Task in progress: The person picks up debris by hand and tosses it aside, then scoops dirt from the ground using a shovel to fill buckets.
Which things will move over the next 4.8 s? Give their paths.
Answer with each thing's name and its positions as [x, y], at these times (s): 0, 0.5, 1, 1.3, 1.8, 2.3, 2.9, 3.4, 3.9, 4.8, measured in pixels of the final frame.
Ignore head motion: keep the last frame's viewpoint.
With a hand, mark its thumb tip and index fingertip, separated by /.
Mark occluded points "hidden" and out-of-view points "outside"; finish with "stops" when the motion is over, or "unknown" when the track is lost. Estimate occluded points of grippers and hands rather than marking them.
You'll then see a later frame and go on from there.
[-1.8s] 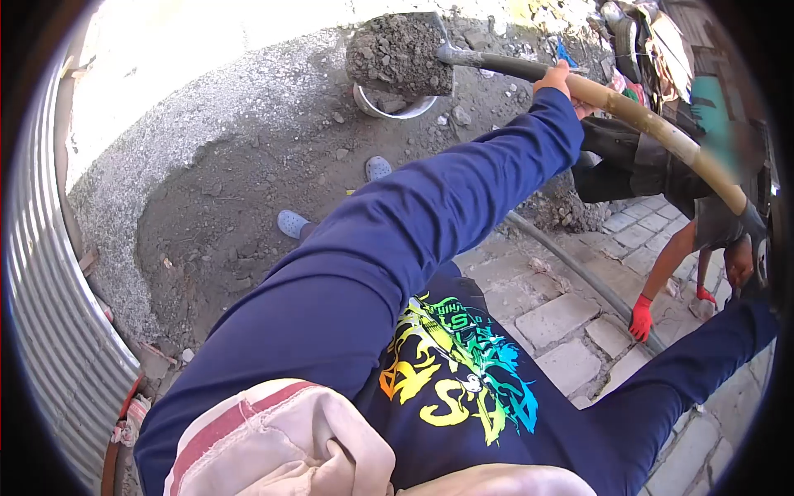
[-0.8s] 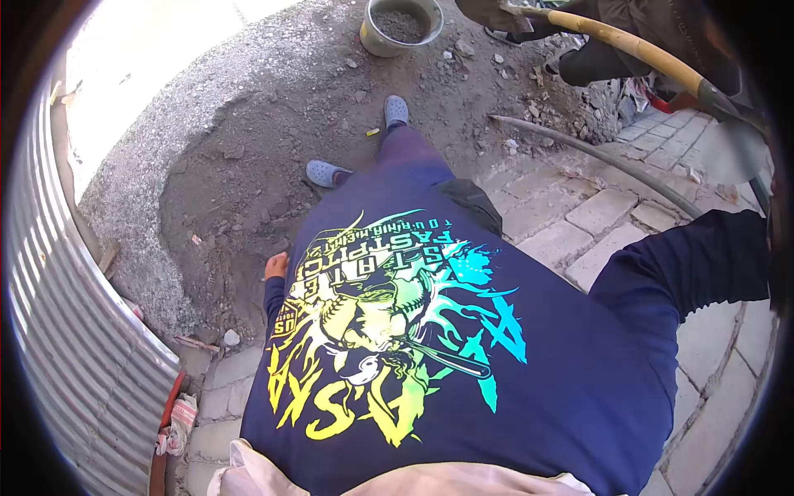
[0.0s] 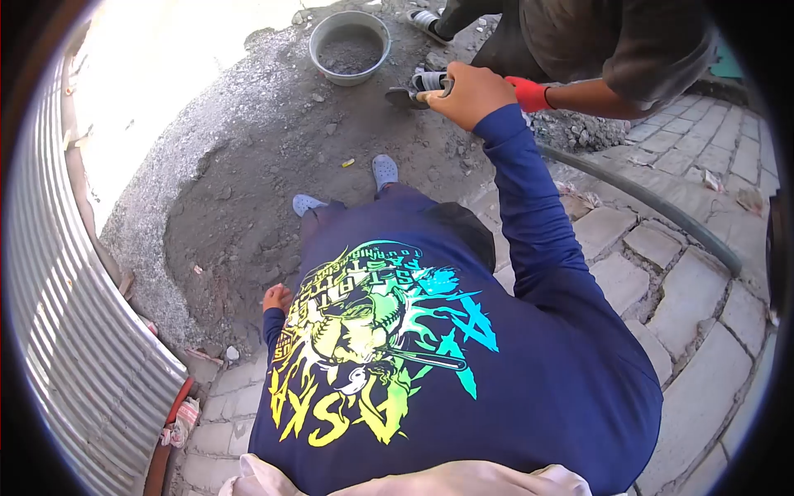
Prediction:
shovel with wooden shaft and black D-grip: [424, 94] [431, 109] [377, 134] [354, 158] [339, 175] [352, 102] [344, 44] [332, 86] [253, 134] [272, 147]
left hand: [280, 283]/[281, 284] [259, 253]/[259, 252] [280, 297]/[280, 296] [266, 282]/[267, 282] [233, 244]/[235, 241] [253, 263]/[255, 263] [239, 221]/[241, 222] [221, 240]/[223, 239] [237, 291]/[240, 291] [286, 306]/[285, 306]
right hand: [437, 100]/[456, 88] [439, 125]/[451, 110] [389, 120]/[414, 98] [355, 153]/[383, 135] [340, 168]/[368, 147] [337, 72]/[361, 57] [315, 6]/outside [337, 44]/[365, 25] [263, 106]/[287, 79] [275, 174]/[295, 142]

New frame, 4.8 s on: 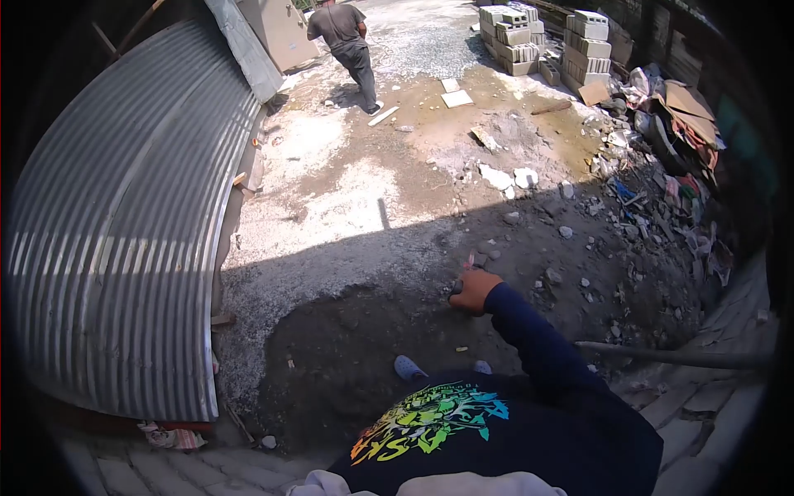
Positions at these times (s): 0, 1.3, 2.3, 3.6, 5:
shovel with wooden shaft and black D-grip: [455, 288] [490, 298] [444, 284] [416, 286] [456, 292]
left hand: [370, 425]/[368, 426] [387, 397]/[385, 398] [363, 386]/[363, 387] [360, 402]/[359, 404] [388, 421]/[388, 419]
right hand: [453, 303]/[468, 292] [493, 299]/[508, 286] [449, 258]/[467, 244] [376, 260]/[389, 250] [447, 274]/[465, 263]

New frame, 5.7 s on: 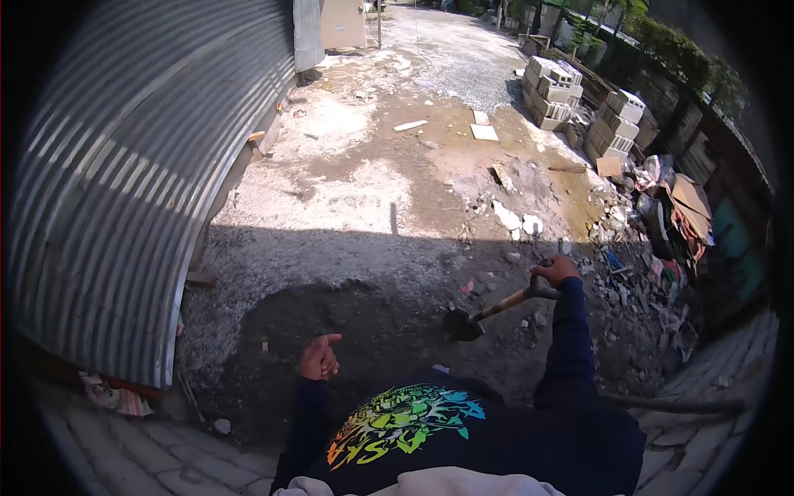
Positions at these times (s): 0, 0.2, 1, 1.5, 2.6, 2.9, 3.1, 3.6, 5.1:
shovel with wooden shaft and black D-grip: [506, 304] [500, 299] [508, 295] [498, 272] [379, 284] [361, 308] [354, 319] [308, 309] [309, 339]
left hand: [321, 342]/[339, 341] [256, 375]/[351, 346] [246, 316]/[393, 251] [354, 337]/[376, 311] [402, 432]/[399, 434] [392, 465]/[394, 467] [382, 467]/[384, 468] [357, 452]/[359, 453] [349, 448]/[350, 448]
right hand: [533, 270]/[548, 268] [524, 259]/[540, 258] [530, 258]/[546, 258] [506, 233]/[518, 233] [380, 245]/[391, 236] [361, 271]/[373, 267] [358, 275]/[369, 270] [349, 261]/[356, 243] [336, 320]/[332, 301]

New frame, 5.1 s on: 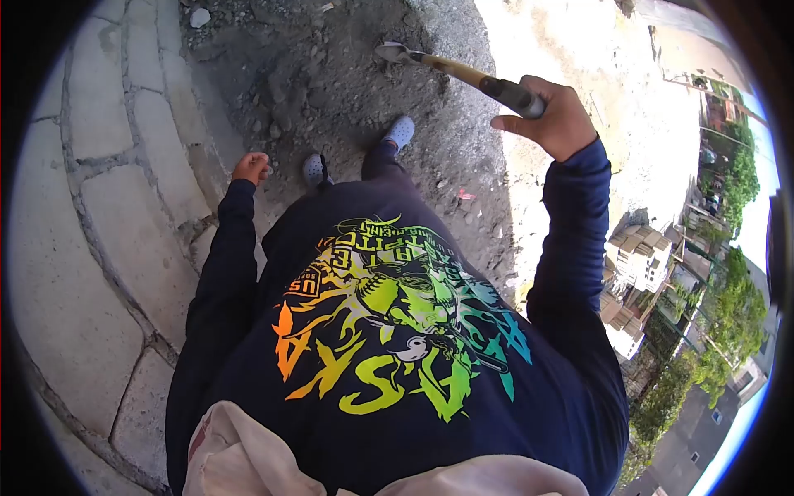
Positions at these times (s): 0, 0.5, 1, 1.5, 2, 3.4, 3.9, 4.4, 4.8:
shovel with wooden shaft and black D-grip: [462, 72] [422, 108] [521, 66] [482, 101] [455, 94] [487, 212] [481, 232] [469, 231] [464, 190]
left hand: [264, 159]/[263, 159] [258, 210]/[258, 212] [257, 161]/[257, 162] [265, 184]/[264, 186] [264, 164]/[263, 167] [317, 246]/[311, 242] [309, 256]/[305, 254] [311, 259]/[306, 254] [293, 223]/[288, 220]
right hand: [516, 114]/[533, 104] [516, 135]/[509, 143] [627, 192]/[649, 169] [567, 114]/[566, 130] [517, 129]/[527, 130] [509, 240]/[513, 235] [488, 243]/[495, 241] [470, 244]/[479, 240] [481, 194]/[492, 198]

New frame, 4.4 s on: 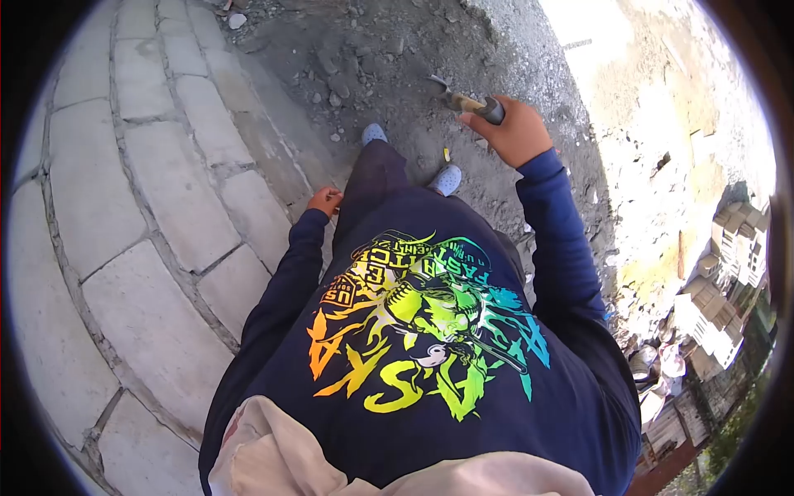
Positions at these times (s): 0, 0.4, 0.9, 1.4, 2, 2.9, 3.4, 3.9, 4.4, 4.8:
shovel with wooden shaft and black D-grip: [469, 105] [449, 60] [465, 50] [488, 36] [464, 21] [420, 36] [423, 73] [467, 110] [465, 111] [454, 93]
left hand: [342, 194]/[340, 192] [322, 159]/[320, 159] [298, 96]/[297, 98] [301, 167]/[299, 169] [320, 145]/[316, 146] [292, 90]/[291, 91] [319, 99]/[319, 99] [322, 127]/[320, 124] [336, 118]/[334, 116] [333, 123]/[332, 119]
right hand: [469, 119]/[493, 121] [465, 54]/[494, 66] [479, 42]/[507, 56] [516, 3]/[535, 12] outside/[505, 1] [416, 22]/[449, 26] [383, 96]/[405, 95] [449, 143]/[470, 139] [432, 135]/[457, 129] [424, 105]/[460, 106]

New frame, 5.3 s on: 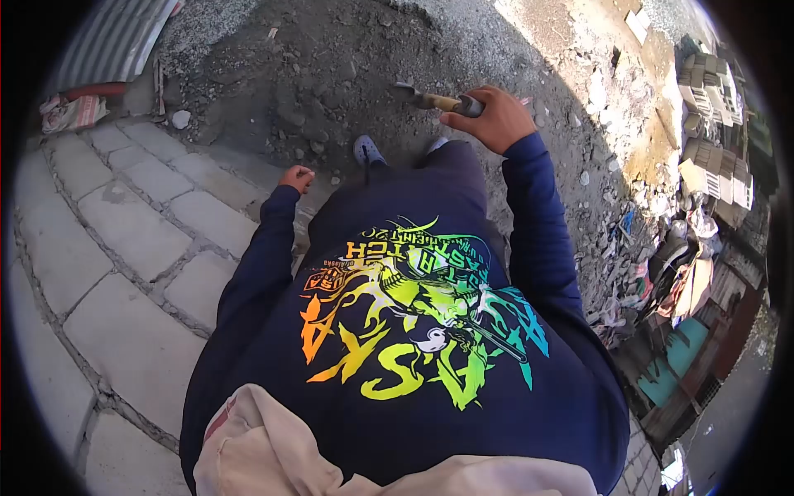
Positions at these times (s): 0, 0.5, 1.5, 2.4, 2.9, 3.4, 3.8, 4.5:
shovel with wooden shaft and black D-grip: [440, 103] [417, 71] [358, 36] [297, 65] [259, 18] [274, 58] [292, 91] [254, 69]
left hand: [313, 172]/[310, 171] [310, 167]/[308, 169] [302, 170]/[301, 173] [301, 185]/[300, 188] [309, 125]/[287, 108] [309, 53]/[304, 49] [331, 86]/[325, 83] [294, 55]/[289, 51]
right hand: [447, 119]/[477, 114] [426, 68]/[460, 66] outside [350, 109]/[368, 96] outside [287, 108]/[294, 84] [330, 158]/[327, 138] [276, 97]/[264, 83]

